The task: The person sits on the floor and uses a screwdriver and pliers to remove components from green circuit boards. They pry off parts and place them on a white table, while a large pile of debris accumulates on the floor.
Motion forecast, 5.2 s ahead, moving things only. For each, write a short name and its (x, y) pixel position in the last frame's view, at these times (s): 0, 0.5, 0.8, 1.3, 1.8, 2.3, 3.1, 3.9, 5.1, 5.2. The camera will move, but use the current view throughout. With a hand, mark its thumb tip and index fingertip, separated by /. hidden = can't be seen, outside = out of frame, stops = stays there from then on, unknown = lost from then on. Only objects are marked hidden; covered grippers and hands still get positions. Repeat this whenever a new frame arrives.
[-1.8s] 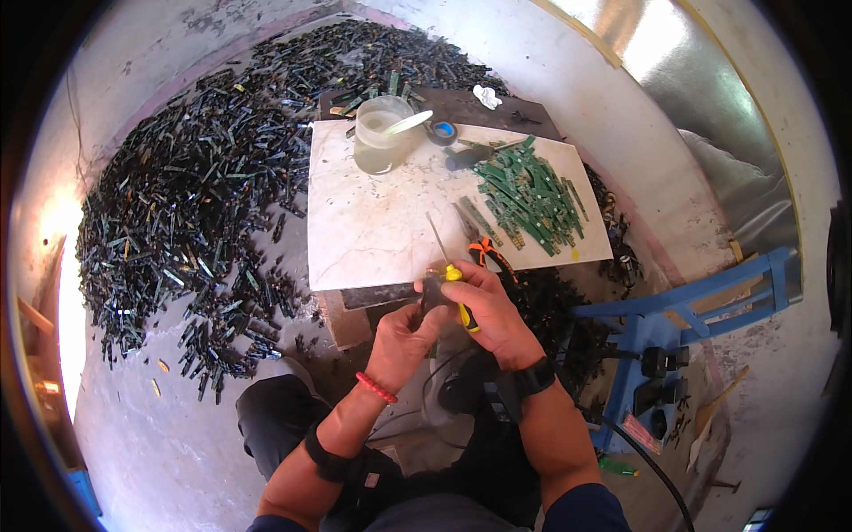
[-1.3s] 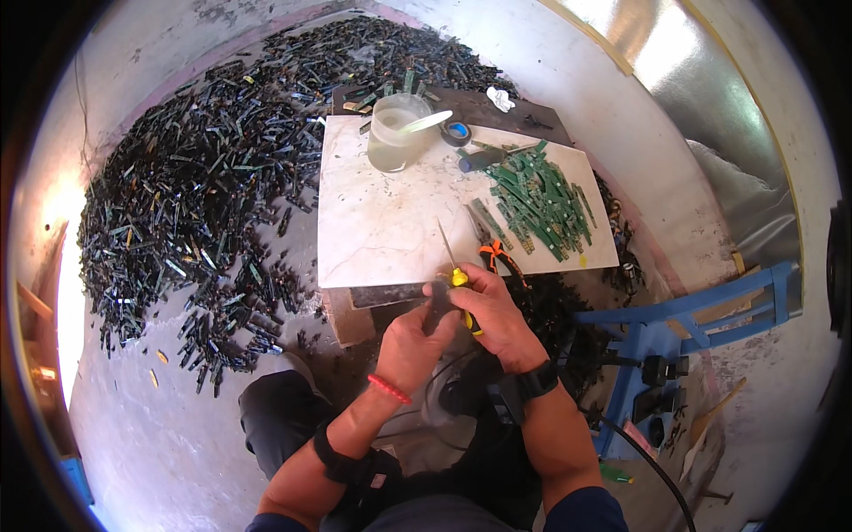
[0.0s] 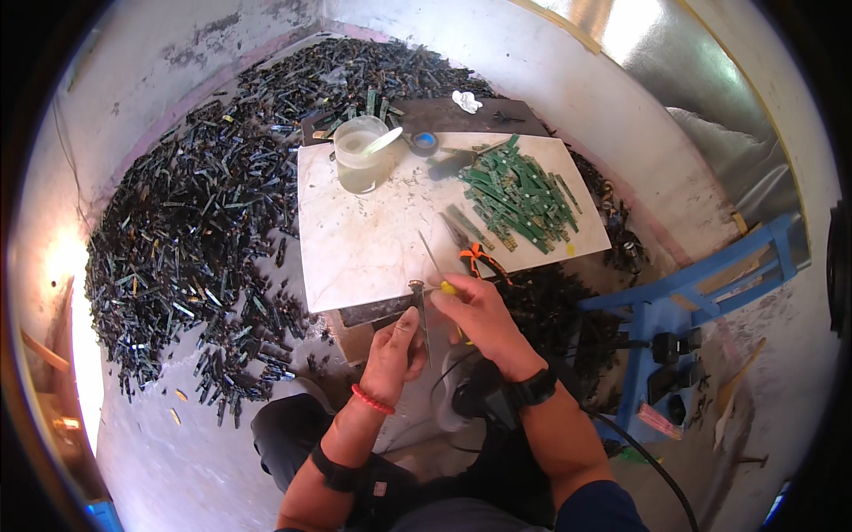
yellow-handled screwdriver: (446, 286) (455, 324) (458, 328) (455, 326) (446, 322) (459, 322) (446, 324) (446, 334) (441, 335) (442, 339)
left hand: (408, 309)/(415, 347) (402, 302)/(414, 337) (406, 300)/(416, 336) (413, 302)/(420, 337) (409, 299)/(420, 334) (403, 300)/(415, 341) (415, 304)/(426, 337) (408, 305)/(421, 346) (392, 301)/(407, 333) (394, 302)/(409, 335)
right hand: (438, 294)/(430, 288) (462, 325)/(449, 318) (464, 330)/(449, 326) (459, 327)/(442, 317) (450, 322)/(439, 308) (464, 318)/(446, 314) (453, 328)/(437, 323) (454, 333)/(442, 320) (444, 335)/(428, 329) (440, 338)/(422, 333)

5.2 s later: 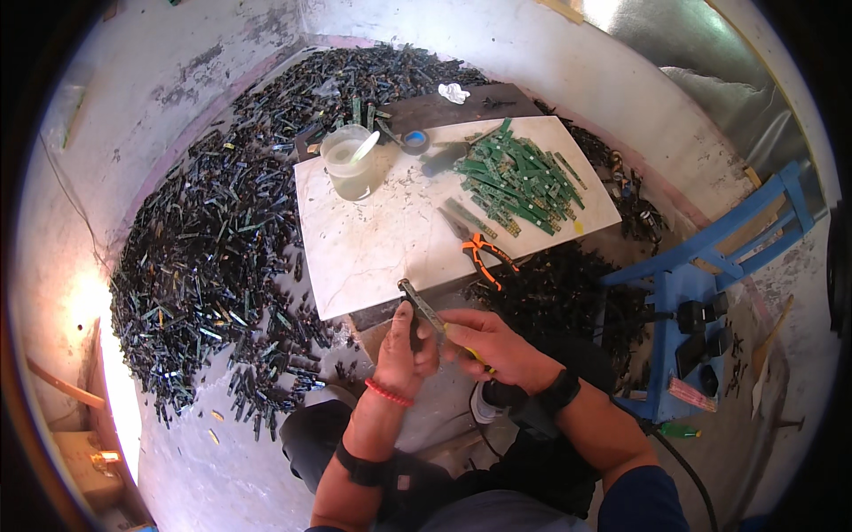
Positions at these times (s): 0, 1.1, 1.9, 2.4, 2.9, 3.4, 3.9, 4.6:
yellow-handled screwdriver: (450, 334) (479, 303) (404, 264) (401, 267) (432, 236) stops
green circuit board strip with black part: (421, 305) (406, 307) (405, 321) (407, 325) (404, 323) (401, 321) (387, 334) (387, 328)
left hand: (402, 301)/(421, 332) (387, 303)/(403, 334) (385, 311)/(405, 342) (387, 311)/(402, 344) unknown
right hand: (450, 332)/(434, 329) (478, 318)/(471, 307) (418, 314)/(402, 284) (418, 308)/(397, 282) (446, 270)/(449, 247) (417, 318)/(399, 288) (409, 318)/(400, 298) (414, 322)/(406, 302)

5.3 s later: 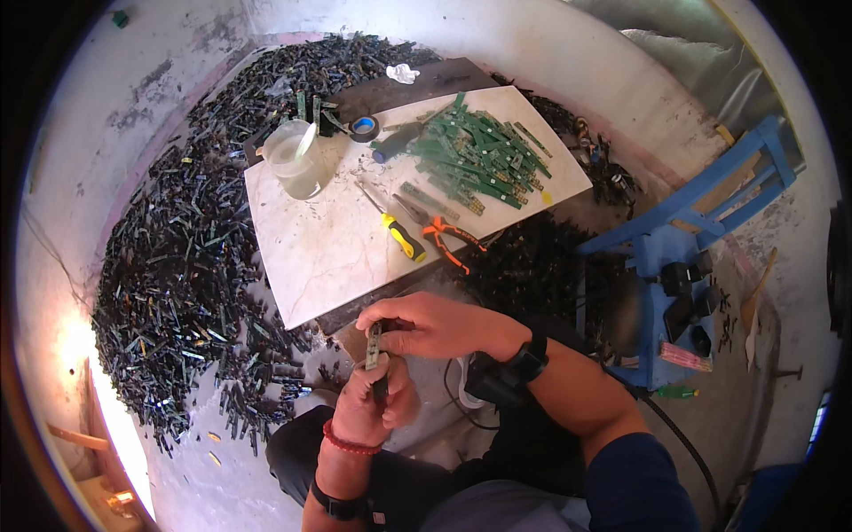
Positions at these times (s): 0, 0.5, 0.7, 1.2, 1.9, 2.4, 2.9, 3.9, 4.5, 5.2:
green circuit board strip with black part: (374, 348) (380, 350) (394, 357) (381, 399) (441, 424) (438, 394) (436, 363) (452, 367) (446, 409) (423, 391)
left hand: (376, 355)/(386, 391) (393, 356)/(396, 376) (418, 370)/(411, 382) (396, 403)/(398, 412) (450, 416)/(454, 432) (450, 408)/(453, 427) (457, 403)/(458, 426) (477, 415)/(472, 434) (452, 426)/(458, 442) (459, 410)/(458, 422)
right hand: (382, 344)/(369, 328) (394, 338)/(379, 317) (413, 339)/(407, 326) (403, 396)/(408, 381) (455, 420)/(450, 412) (443, 399)/(449, 395) (441, 380)/(442, 391) (458, 388)/(453, 402) (449, 416)/(456, 407) (440, 407)/(450, 402)

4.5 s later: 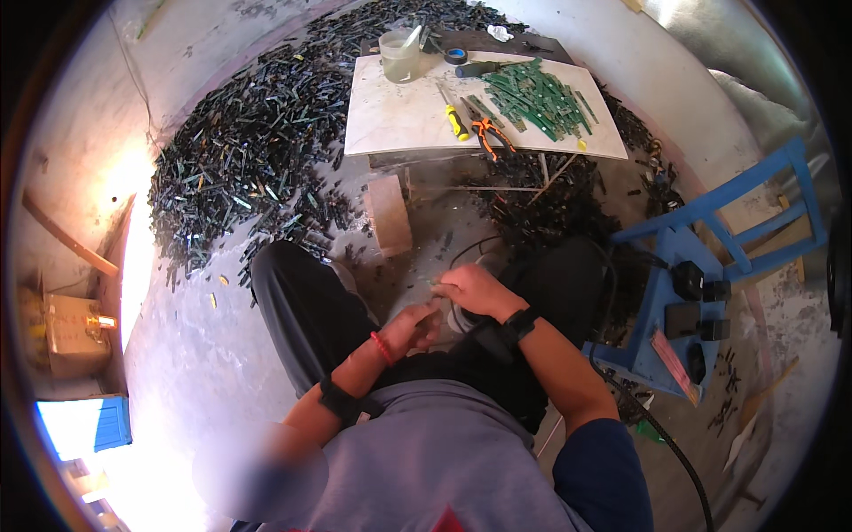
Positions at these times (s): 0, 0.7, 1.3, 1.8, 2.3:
green circuit board strip with black part: (437, 285) (425, 268) (457, 246) stops
left hand: (435, 302)/(433, 324) (448, 302)/(442, 315) (461, 287)/(454, 297) (462, 291)/(451, 292) (453, 299)/(439, 305)
right hand: (436, 289)/(446, 288) (433, 284)/(443, 287) (452, 260)/(447, 274) (456, 261)/(449, 275) (449, 269)/(440, 281)

